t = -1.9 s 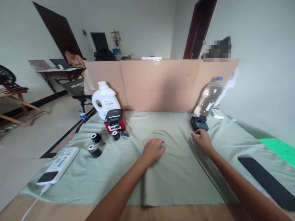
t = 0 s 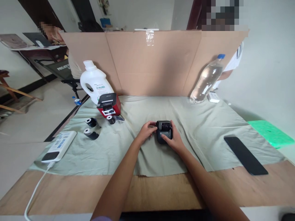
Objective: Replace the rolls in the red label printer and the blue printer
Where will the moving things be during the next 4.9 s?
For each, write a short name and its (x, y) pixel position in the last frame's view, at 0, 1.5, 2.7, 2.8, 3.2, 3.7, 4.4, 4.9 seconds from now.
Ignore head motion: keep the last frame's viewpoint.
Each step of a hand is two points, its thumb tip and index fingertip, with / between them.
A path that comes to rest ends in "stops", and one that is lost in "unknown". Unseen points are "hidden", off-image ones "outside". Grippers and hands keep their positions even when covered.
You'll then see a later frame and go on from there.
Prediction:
right hand: (163, 135)/(171, 121) (164, 134)/(171, 122) (163, 132)/(169, 121) (163, 132)/(170, 121) (162, 133)/(172, 120) (162, 133)/(171, 119) (167, 133)/(175, 120) (175, 130)/(171, 123)

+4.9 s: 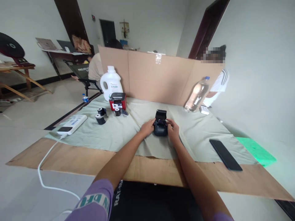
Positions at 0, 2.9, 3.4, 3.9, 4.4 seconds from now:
black roll with white core: (101, 112) (143, 113) (158, 111) (157, 116) (151, 117)
right hand: (169, 124)/(166, 119) (144, 105)/(148, 113) (162, 107)/(165, 114) (164, 116)/(160, 112) (161, 118)/(157, 112)

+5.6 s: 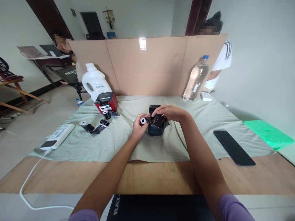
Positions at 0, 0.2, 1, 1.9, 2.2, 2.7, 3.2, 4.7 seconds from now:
black roll with white core: (144, 121) (144, 120) (153, 120) (155, 121) (155, 122) (156, 122) hidden hidden
left hand: (149, 121)/(146, 115) (146, 120)/(147, 113) (148, 123)/(151, 117) (148, 122)/(151, 119) (148, 122)/(152, 119) (152, 125)/(155, 121) (156, 131)/(160, 130) (153, 130)/(156, 128)
right hand: (156, 114)/(152, 115) (157, 118)/(152, 116) (157, 122)/(154, 119) (161, 120)/(157, 117) (158, 120)/(156, 117) (160, 118)/(158, 116) (158, 111)/(158, 111) (159, 115)/(159, 112)

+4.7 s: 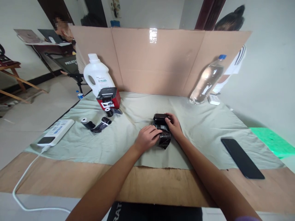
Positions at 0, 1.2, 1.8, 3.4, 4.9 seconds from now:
small dark blue printer: (162, 128) (161, 128) (160, 129) (192, 109) (191, 108)
red label printer: (109, 99) (109, 99) (109, 99) (109, 99) (115, 88)
left hand: (159, 134)/(162, 132) (157, 129)/(158, 126) (149, 128)/(156, 124) (190, 115)/(190, 101) unknown
right hand: (166, 118)/(165, 114) (164, 122)/(163, 116) (165, 124)/(162, 115) (202, 103)/(196, 102) (116, 97)/(126, 81)

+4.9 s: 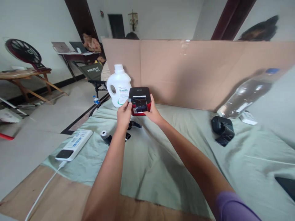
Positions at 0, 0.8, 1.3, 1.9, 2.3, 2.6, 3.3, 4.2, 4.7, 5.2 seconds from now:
red label printer: (140, 101) (186, 138) (186, 139) stops
black roll with loose strip: hidden hidden hidden (186, 140) (180, 131) (180, 131) (179, 127) (147, 133) (140, 133) (140, 135)
right hand: (141, 111)/(151, 93) (186, 151)/(199, 132) (185, 151)/(197, 132) (197, 149)/(197, 133) (184, 128)/(177, 129) (182, 133)/(178, 135) (184, 123)/(179, 120) (152, 141)/(148, 134) (180, 125)/(176, 121) (216, 116)/(213, 111)

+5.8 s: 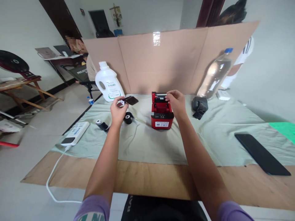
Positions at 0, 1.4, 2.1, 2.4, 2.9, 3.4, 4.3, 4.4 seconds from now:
small black roll with white core: (122, 103) (161, 111) hidden hidden hidden hidden hidden hidden
left hand: (128, 104)/(124, 98) (158, 109)/(160, 109) (161, 110)/(161, 111) (154, 109)/(156, 105) (159, 110)/(160, 111) (152, 109)/(151, 100) (154, 111)/(154, 102) (154, 111)/(154, 103)
right hand: (169, 95)/(167, 94) (169, 97)/(170, 96) (170, 110)/(170, 101) stops

